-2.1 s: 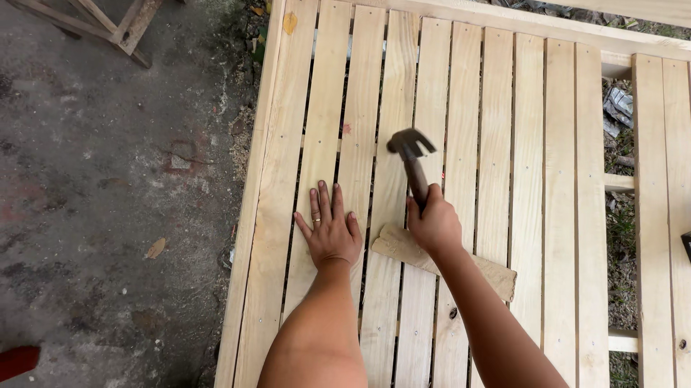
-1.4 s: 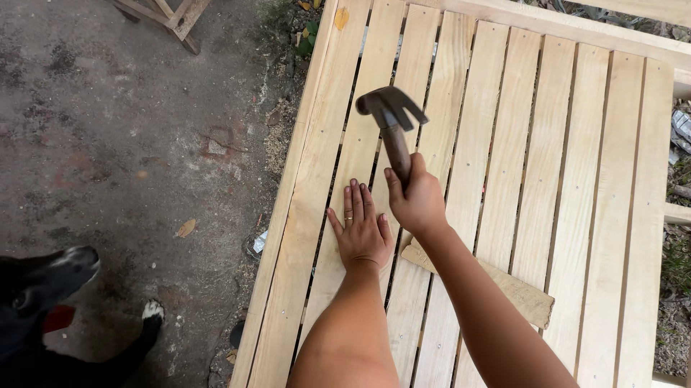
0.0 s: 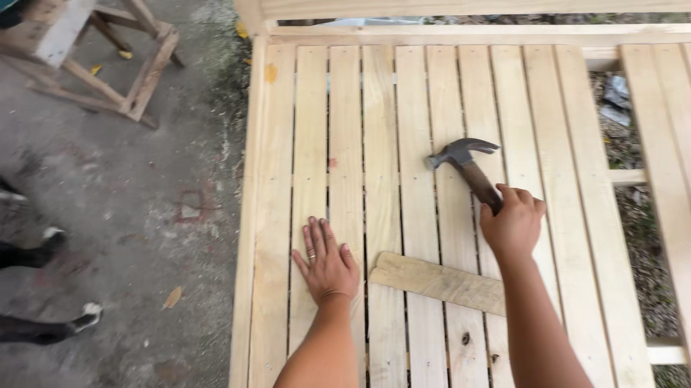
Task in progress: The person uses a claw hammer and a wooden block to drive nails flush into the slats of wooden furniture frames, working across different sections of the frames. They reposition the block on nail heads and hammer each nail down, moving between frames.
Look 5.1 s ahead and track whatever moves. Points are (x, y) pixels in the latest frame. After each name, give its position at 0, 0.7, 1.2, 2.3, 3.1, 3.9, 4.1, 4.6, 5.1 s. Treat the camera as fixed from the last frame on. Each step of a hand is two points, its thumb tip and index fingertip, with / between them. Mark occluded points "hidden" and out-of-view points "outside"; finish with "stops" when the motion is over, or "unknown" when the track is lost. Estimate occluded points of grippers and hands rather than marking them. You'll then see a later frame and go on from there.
claw hammer with dark wooden handle: (475, 178) (461, 188) (454, 193) (446, 217) (427, 221) (473, 197) (467, 207) (456, 224) (583, 117)
flat wooden block: (443, 283) (457, 280) (559, 233) stops
left hand: (342, 245)/(320, 220) (316, 247)/(297, 221) (447, 151)/(445, 118) (420, 130)/(424, 105) (407, 139)/(410, 112) (490, 114)/(514, 94) (494, 124)/(510, 98) (486, 129)/(496, 98) (487, 126)/(496, 95)
right hand: (487, 205)/(499, 188) (428, 295)/(457, 257) (451, 220)/(475, 202) (435, 243)/(460, 242) (440, 245)/(443, 244) (461, 221)/(484, 224) (455, 229)/(478, 233) (451, 254)/(470, 258) (545, 140)/(558, 156)

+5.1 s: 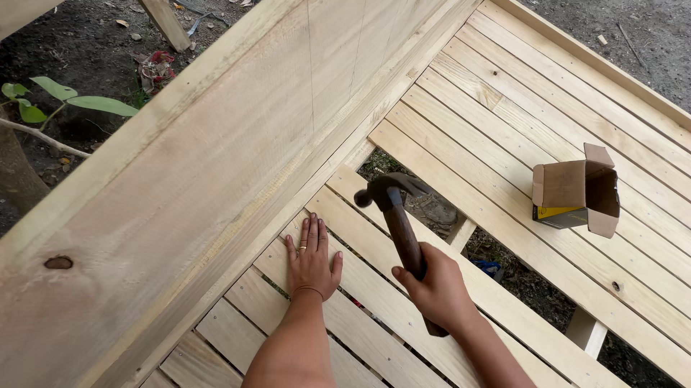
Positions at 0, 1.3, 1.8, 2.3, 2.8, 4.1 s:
claw hammer with dark wooden handle: (403, 236) (420, 140) (410, 225) (602, 213) (490, 239) (435, 261)
right hand: (395, 272)/(416, 275) (403, 160)/(416, 156) (397, 250)/(405, 247) (549, 226)/(565, 224) (470, 258)/(479, 258) (425, 272)/(428, 281)

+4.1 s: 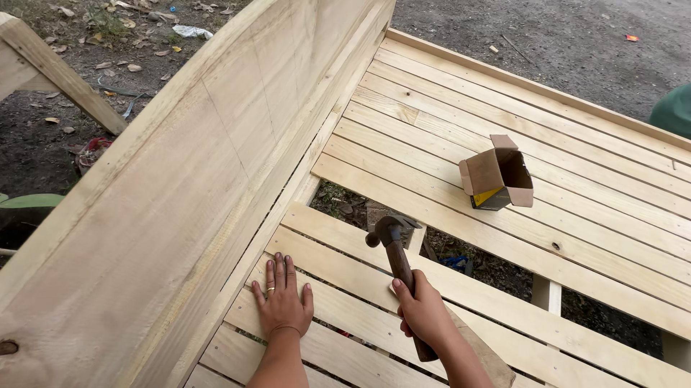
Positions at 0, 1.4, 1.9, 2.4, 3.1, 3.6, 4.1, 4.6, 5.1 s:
claw hammer with dark wooden handle: (399, 267) (517, 315) (559, 359) (557, 346) (542, 291) (612, 256) (566, 260) (555, 238) (568, 319)
left hand: (306, 285)/(287, 256) (379, 293)/(357, 265) (394, 290)/(368, 270) unknown
right hand: (393, 280)/(399, 288) (507, 342)/(508, 326) (550, 378)/(548, 370) (548, 356)/(544, 345) (531, 307)/(541, 314) (584, 272)/(583, 279) (551, 269)/(552, 279) (542, 250)/(552, 258) (546, 334)/(550, 334)

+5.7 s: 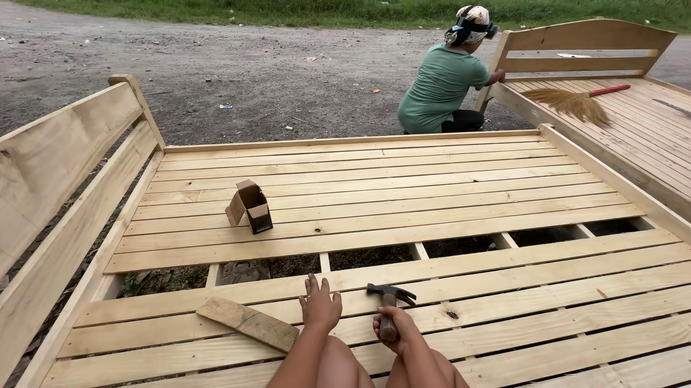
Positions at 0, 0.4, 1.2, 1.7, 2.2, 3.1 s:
claw hammer with dark wooden handle: (389, 308) (394, 299) (391, 296) (419, 261) (459, 269) (578, 345)
left hand: (338, 290)/(321, 274) (368, 298)/(359, 277) (378, 318)/(379, 292) (409, 246)/(423, 260) (486, 270)/(480, 271) (626, 359)/(622, 358)
right hand: (379, 306)/(378, 313) (401, 292)/(384, 294) (392, 294)/(380, 296) (413, 292)/(422, 259) (467, 302)/(472, 286) (557, 323)/(571, 293)

